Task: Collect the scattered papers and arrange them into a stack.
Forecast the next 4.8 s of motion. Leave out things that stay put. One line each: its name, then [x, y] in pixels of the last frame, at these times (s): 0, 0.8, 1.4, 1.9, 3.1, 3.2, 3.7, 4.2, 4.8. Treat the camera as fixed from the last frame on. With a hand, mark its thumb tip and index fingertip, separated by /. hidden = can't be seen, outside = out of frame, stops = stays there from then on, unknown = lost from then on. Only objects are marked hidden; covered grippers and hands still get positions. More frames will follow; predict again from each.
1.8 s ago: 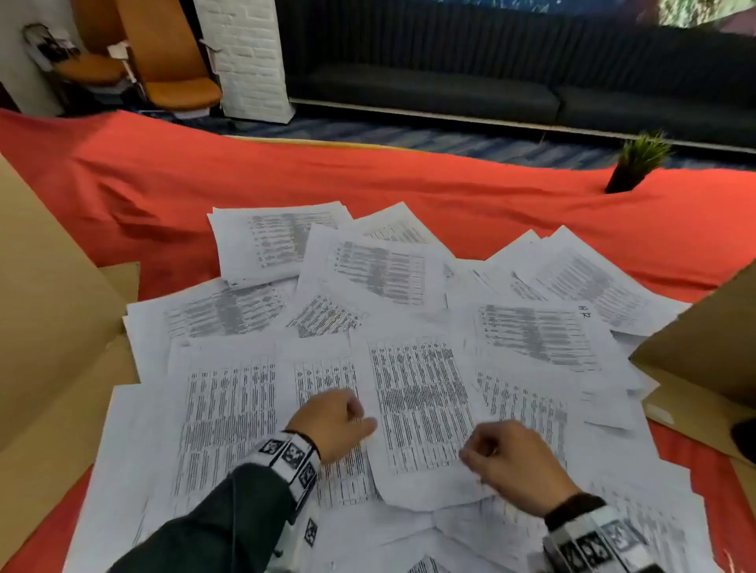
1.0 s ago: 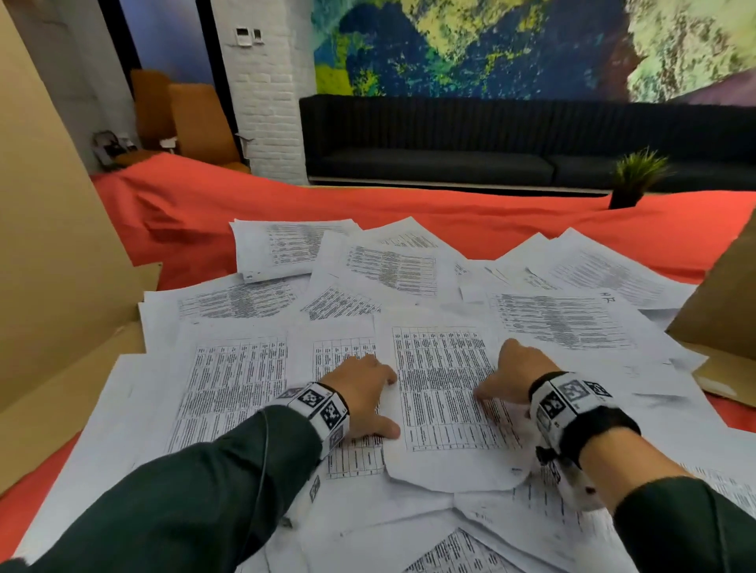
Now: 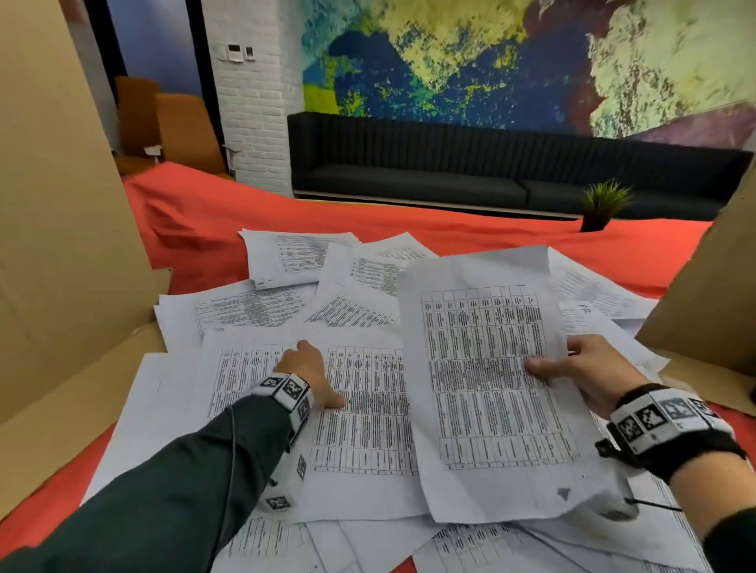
bunch of printed sheets: [494, 380] [401, 383] [430, 364] [451, 397] [326, 348] [322, 340] [403, 240] [433, 270] [446, 238]
left hand: [350, 401]/[306, 361] [338, 339]/[318, 339] [359, 349]/[352, 359] [249, 385]/[177, 341] [224, 283]/[222, 263] [213, 266]/[208, 245] [268, 181]/[257, 151] [380, 244]/[369, 205] [388, 263]/[379, 243]
right hand: [531, 379]/[524, 363] [426, 373]/[441, 369] [481, 352]/[474, 349] [489, 383]/[485, 370] [392, 339]/[382, 329] [394, 328]/[380, 321] [504, 246]/[482, 230] [493, 276]/[474, 259] [492, 249]/[493, 232]

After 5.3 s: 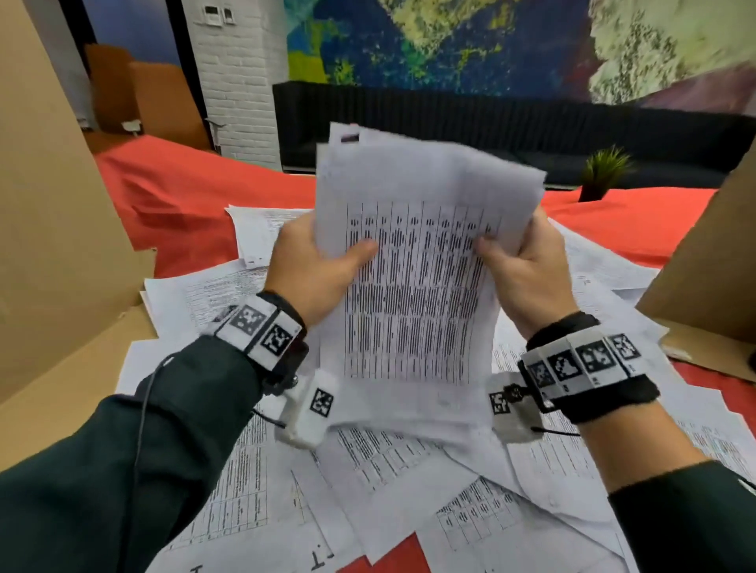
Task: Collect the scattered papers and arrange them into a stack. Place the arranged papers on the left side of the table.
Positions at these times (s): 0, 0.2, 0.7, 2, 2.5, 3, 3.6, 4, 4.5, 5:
bunch of printed sheets: [416, 284] [415, 250] [401, 288] [423, 249] [409, 269] [405, 233] [383, 284] [242, 303] outside [44, 468]
bunch of printed sheets marked I.T: [236, 484] [236, 484] [236, 484] [236, 484] [236, 484] [236, 484] [236, 484] [236, 484] [182, 494] [319, 442]
left hand: [375, 243]/[368, 221] [370, 224]/[355, 200] [373, 290]/[348, 272] [316, 313]/[320, 287] [360, 275]/[359, 253] [348, 220]/[348, 202] [363, 298]/[336, 297] [191, 306]/[178, 299] outside outside
right hand: [472, 240]/[483, 210] [477, 222]/[505, 202] [444, 291]/[448, 263] [488, 262]/[497, 243] [475, 266]/[468, 243] [456, 256]/[468, 206] [434, 286]/[435, 266] [314, 334]/[313, 317] [173, 488]/[73, 467] [308, 406]/[299, 395]

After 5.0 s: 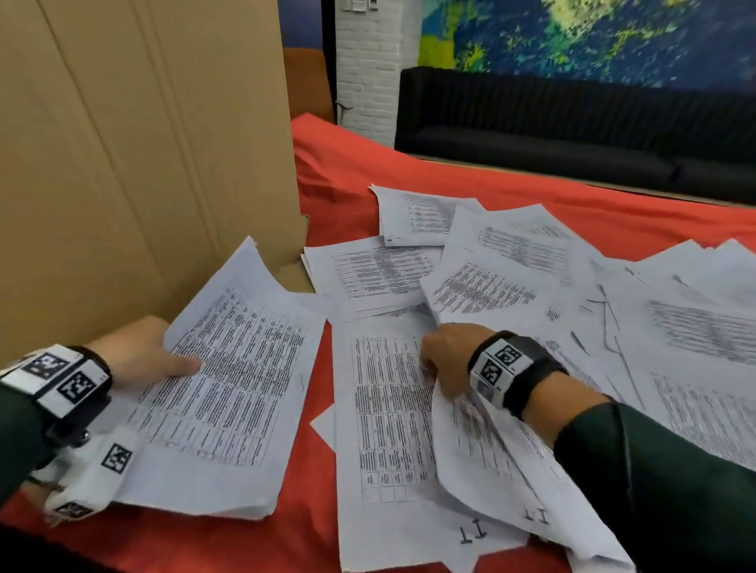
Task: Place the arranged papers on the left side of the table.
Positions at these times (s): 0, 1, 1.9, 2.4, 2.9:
bunch of printed sheets: [219, 380] [226, 350] stops
bunch of printed sheets marked I.T: [461, 425] [469, 450] [555, 330] [618, 425] [611, 378]
left hand: [205, 365]/[191, 367] [375, 366]/[357, 365] [472, 228]/[456, 263] [499, 363]/[452, 311] [516, 309]/[532, 290]
right hand: [447, 388]/[438, 375] [427, 392]/[414, 394] [570, 278]/[567, 275] [611, 373]/[630, 379] [622, 348]/[608, 330]

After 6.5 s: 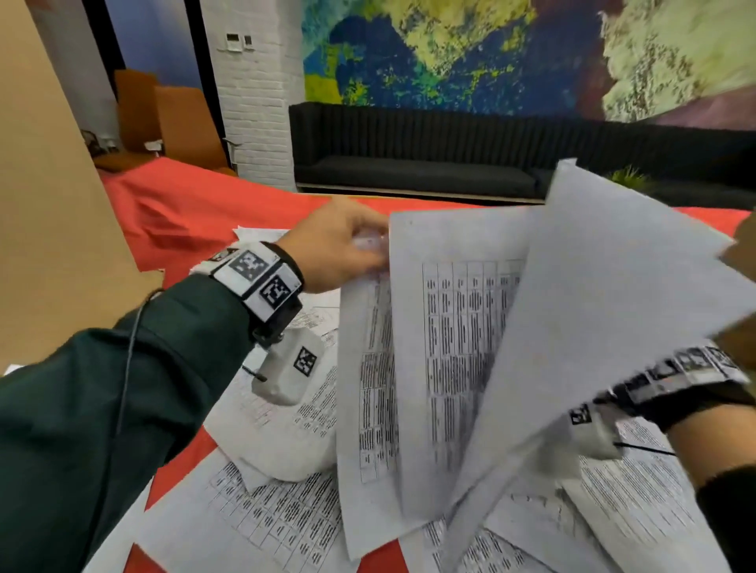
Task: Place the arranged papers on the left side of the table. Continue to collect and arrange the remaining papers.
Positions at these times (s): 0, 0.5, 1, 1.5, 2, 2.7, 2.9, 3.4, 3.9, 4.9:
bunch of printed sheets marked I.T: [496, 348] [520, 223] [418, 291] [412, 277] [415, 288] [405, 296] [396, 286] [32, 451] outside [105, 400]
bunch of printed sheets marked I.T: hidden [366, 441] [366, 441] [366, 441] [366, 441] [366, 441] [366, 441] [366, 441] [338, 425] [394, 423]
left hand: [393, 259]/[409, 251] [454, 253]/[441, 215] [379, 211]/[377, 213] [382, 257]/[366, 241] [391, 268]/[365, 249] [378, 297]/[359, 301] [359, 296]/[349, 311] [31, 428]/outside outside [368, 387]/[353, 387]

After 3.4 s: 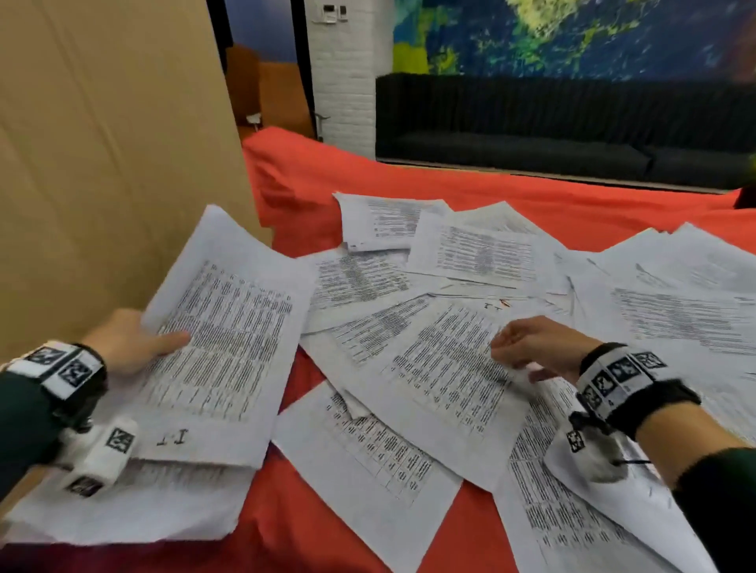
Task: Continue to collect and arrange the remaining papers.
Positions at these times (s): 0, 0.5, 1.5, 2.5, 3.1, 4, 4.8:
bunch of printed sheets marked I.T: [222, 343] [193, 397] [244, 331] stops
bunch of printed sheets marked I.T: [449, 372] [443, 373] [501, 378] [567, 376] [503, 373] [484, 386] [471, 370]
left hand: [191, 338]/[164, 350] [173, 378]/[145, 362] [462, 349]/[444, 348] [451, 332]/[432, 321] [426, 354]/[387, 304] [434, 339]/[394, 308] [447, 332]/[438, 329]
right hand: [489, 355]/[492, 351] [491, 370]/[517, 362] [524, 345]/[542, 335] [581, 334]/[586, 334] [552, 344]/[550, 344] [530, 352]/[563, 345] [552, 360]/[568, 348]

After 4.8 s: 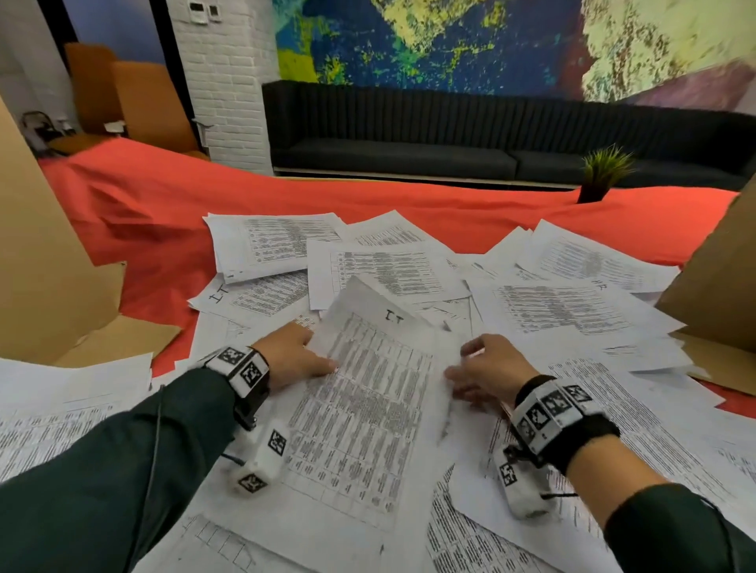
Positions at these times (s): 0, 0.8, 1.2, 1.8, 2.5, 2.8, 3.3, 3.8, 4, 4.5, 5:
bunch of printed sheets marked I.T: [354, 419] [365, 398] [362, 412] [373, 423] [364, 431] [356, 437] [354, 430] [363, 404] [364, 399] [373, 366] [373, 381]
left hand: [339, 366]/[330, 363] [340, 342]/[302, 318] [307, 360]/[336, 363] [325, 373]/[312, 365] [299, 348]/[302, 375] [308, 362]/[297, 382] [314, 359]/[282, 382] [305, 351]/[276, 376] [307, 337]/[274, 375] [298, 338]/[284, 366] [286, 333]/[286, 345]
right hand: [446, 376]/[459, 360] [535, 360]/[546, 358] [434, 382]/[445, 387] [330, 507]/[330, 424] [378, 396]/[385, 379] [346, 429]/[363, 382] [338, 479]/[365, 400] [381, 332]/[373, 324] [351, 340]/[324, 315] [373, 305]/[401, 303] [417, 300]/[421, 293]

